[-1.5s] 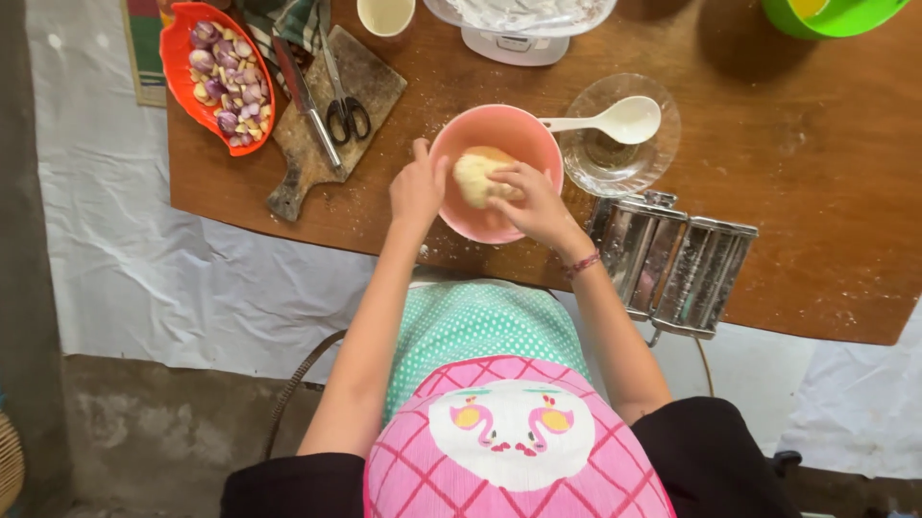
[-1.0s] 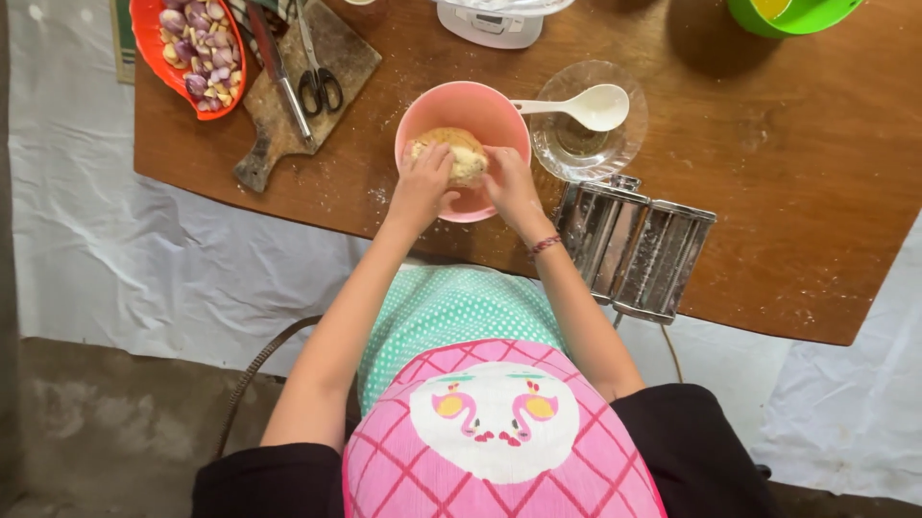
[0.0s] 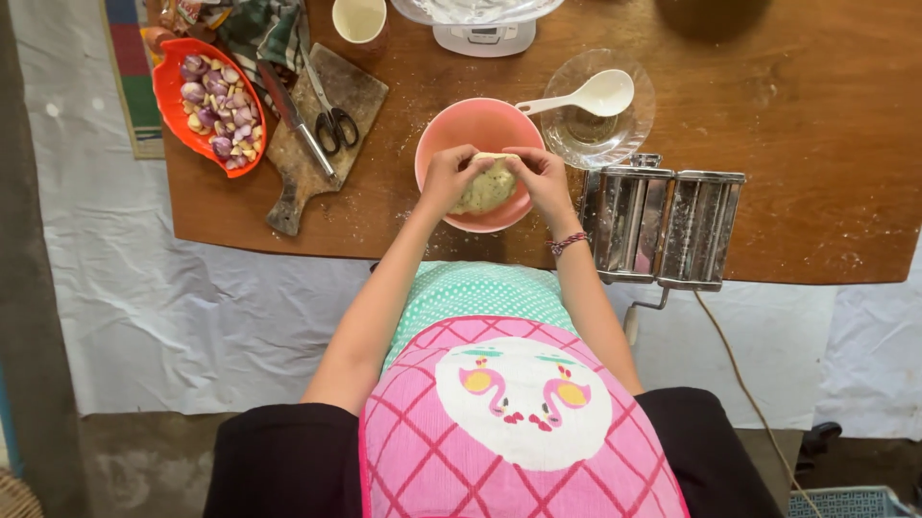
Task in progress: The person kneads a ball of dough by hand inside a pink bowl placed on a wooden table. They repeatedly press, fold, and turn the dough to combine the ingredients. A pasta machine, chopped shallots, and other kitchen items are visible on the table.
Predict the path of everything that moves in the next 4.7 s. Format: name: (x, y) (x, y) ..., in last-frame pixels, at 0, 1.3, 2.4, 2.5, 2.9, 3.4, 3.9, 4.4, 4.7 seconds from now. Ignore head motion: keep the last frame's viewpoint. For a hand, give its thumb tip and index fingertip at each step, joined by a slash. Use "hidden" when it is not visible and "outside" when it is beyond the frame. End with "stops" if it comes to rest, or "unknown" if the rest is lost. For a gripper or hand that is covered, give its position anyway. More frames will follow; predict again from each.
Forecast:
left hand: (495, 162)/(486, 165) (484, 150)/(480, 152) (485, 213)/(474, 170) (486, 213)/(482, 155) (479, 203)/(484, 167) (477, 185)/(482, 168) (525, 179)/(524, 167) (519, 166)/(518, 156) (520, 169)/(516, 159)
right hand: (503, 159)/(501, 147) (492, 152)/(494, 152) (501, 202)/(502, 172) (499, 204)/(503, 179) (502, 194)/(508, 184) (520, 152)/(511, 144) (558, 136)/(548, 130) (541, 141)/(536, 133) (540, 143)/(532, 142)

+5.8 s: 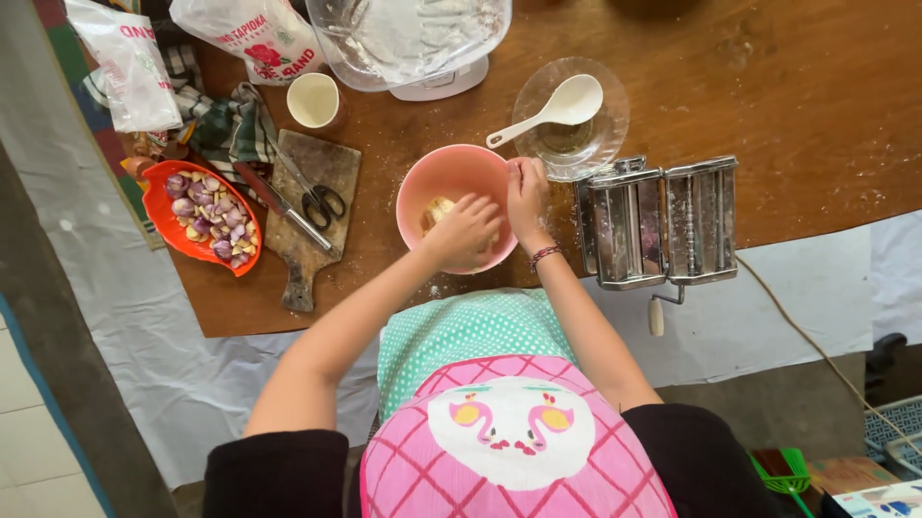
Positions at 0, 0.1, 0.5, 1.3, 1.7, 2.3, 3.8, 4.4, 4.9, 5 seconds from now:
pale dough ball: (452, 224) (453, 223) (459, 209) (447, 210) (437, 210) (453, 199) (478, 225) stops
left hand: (489, 252)/(501, 221) (490, 254)/(493, 235) (491, 240)/(500, 223) (448, 245)/(476, 220) (479, 248)/(482, 219) (484, 234)/(480, 220) (488, 260)/(502, 217) (511, 223)/(493, 201) (513, 193)/(488, 194) (507, 191)/(484, 196)
right hand: (513, 162)/(509, 170) (511, 161)/(507, 168) (511, 162)/(506, 170) (499, 160)/(502, 165) stops

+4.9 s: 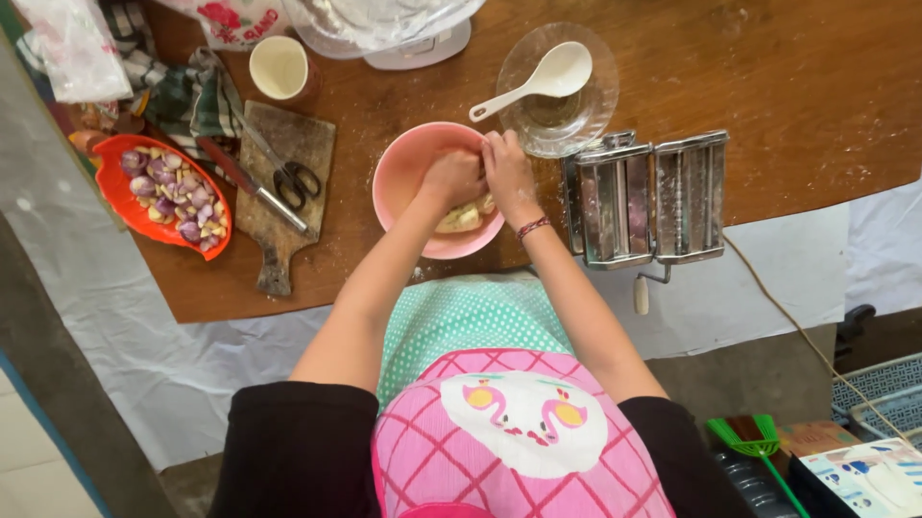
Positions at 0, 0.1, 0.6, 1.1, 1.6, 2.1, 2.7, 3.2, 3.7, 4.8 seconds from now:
pale dough ball: (461, 203) (459, 208) (435, 179) (441, 209) (444, 204) (444, 206) (422, 210) (425, 190) (426, 201) (435, 196)
pink mixing bowl: (439, 190) (438, 192) (434, 193) (435, 195) (436, 197) (437, 201) (436, 202) (436, 203) (436, 204) (437, 211)
left hand: (498, 178)/(472, 178) (492, 176)/(468, 181) (456, 208)/(439, 197) (478, 196)/(461, 166) (486, 177)/(464, 174) (474, 178)/(459, 176) (434, 221)/(427, 214) (461, 195)/(449, 174) (477, 223)/(479, 174) (478, 206)/(479, 186)

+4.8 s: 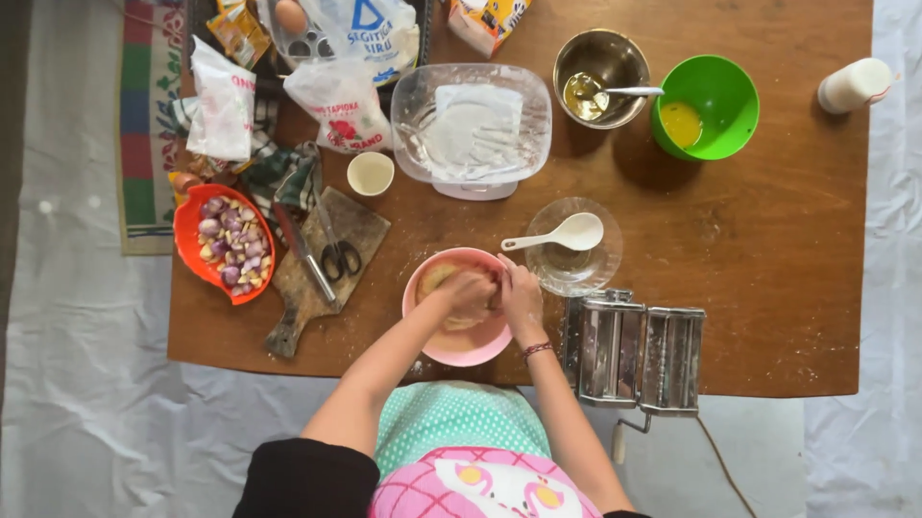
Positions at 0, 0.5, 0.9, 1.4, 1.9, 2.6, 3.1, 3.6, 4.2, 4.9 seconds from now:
pale dough ball: (455, 295) (438, 315) (440, 311) (454, 300) (448, 302) (453, 308) (448, 312) (458, 328) (461, 306) (478, 332)
left hand: (492, 313)/(496, 296) (468, 322)/(453, 316) (476, 327)/(462, 318) (485, 283)/(483, 270) (485, 274)/(482, 264) (428, 303)/(407, 286) (411, 308)/(414, 289) stops
right hand: (501, 270)/(500, 262) (499, 279)/(500, 274) (499, 275)/(499, 271) (490, 298)/(489, 265) (461, 335)/(472, 340) (444, 290)/(458, 274) (428, 290)/(442, 282) (437, 324)/(454, 318) (422, 318)/(425, 304) (468, 335)/(475, 321)

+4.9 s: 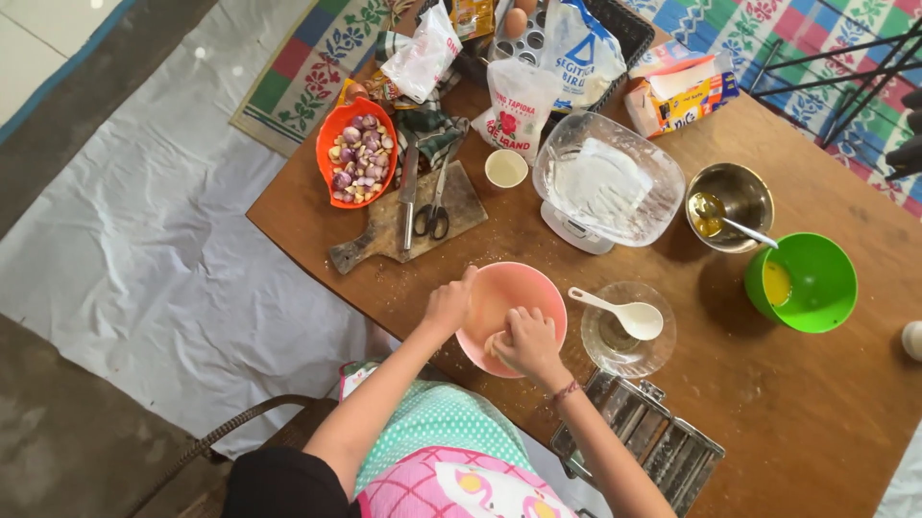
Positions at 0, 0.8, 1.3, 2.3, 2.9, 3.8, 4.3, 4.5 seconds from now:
pale dough ball: (509, 345) (500, 315) (503, 314) (507, 299) (507, 326) (512, 320) (508, 315) (507, 313)
right hand: (498, 343)/(511, 334) (466, 300)/(478, 304) (494, 317)/(495, 291) (513, 268)/(513, 279) (472, 313)/(479, 298) (501, 328)/(519, 323) (464, 302)/(470, 290) (469, 293)/(476, 287)

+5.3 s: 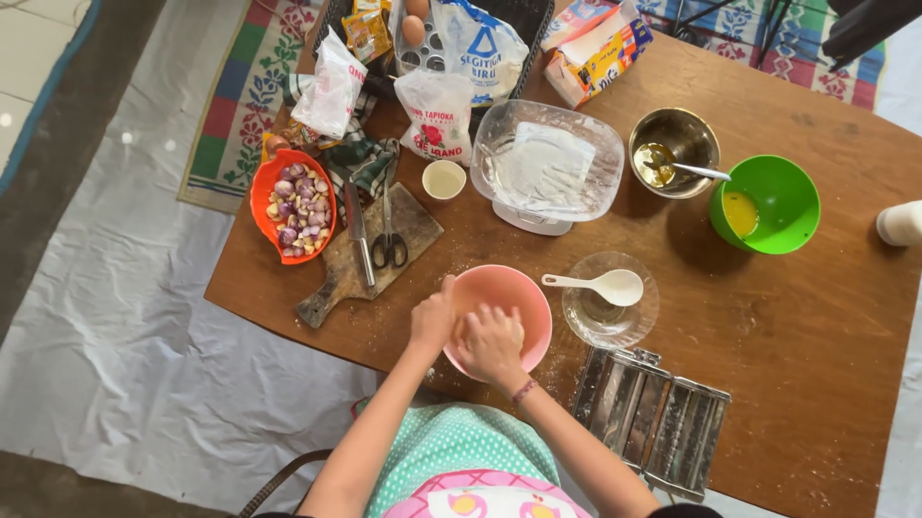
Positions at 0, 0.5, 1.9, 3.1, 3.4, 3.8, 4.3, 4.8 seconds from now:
pale dough ball: (477, 334) (487, 320) (485, 306) (483, 294) (471, 327) (473, 307) (487, 298) (471, 301)
pink mixing bowl: (494, 322) (494, 322) (493, 302) stops
left hand: (445, 304)/(451, 280) (445, 299)/(454, 280) (438, 292)/(439, 269) (441, 288)/(446, 264) stops
right hand: (458, 344)/(469, 326) (450, 309)/(463, 307) (470, 280)/(481, 291) (491, 276)/(495, 276) (464, 343)/(484, 318) (447, 291)/(468, 283) (499, 280)/(499, 281) (454, 322)/(475, 275)

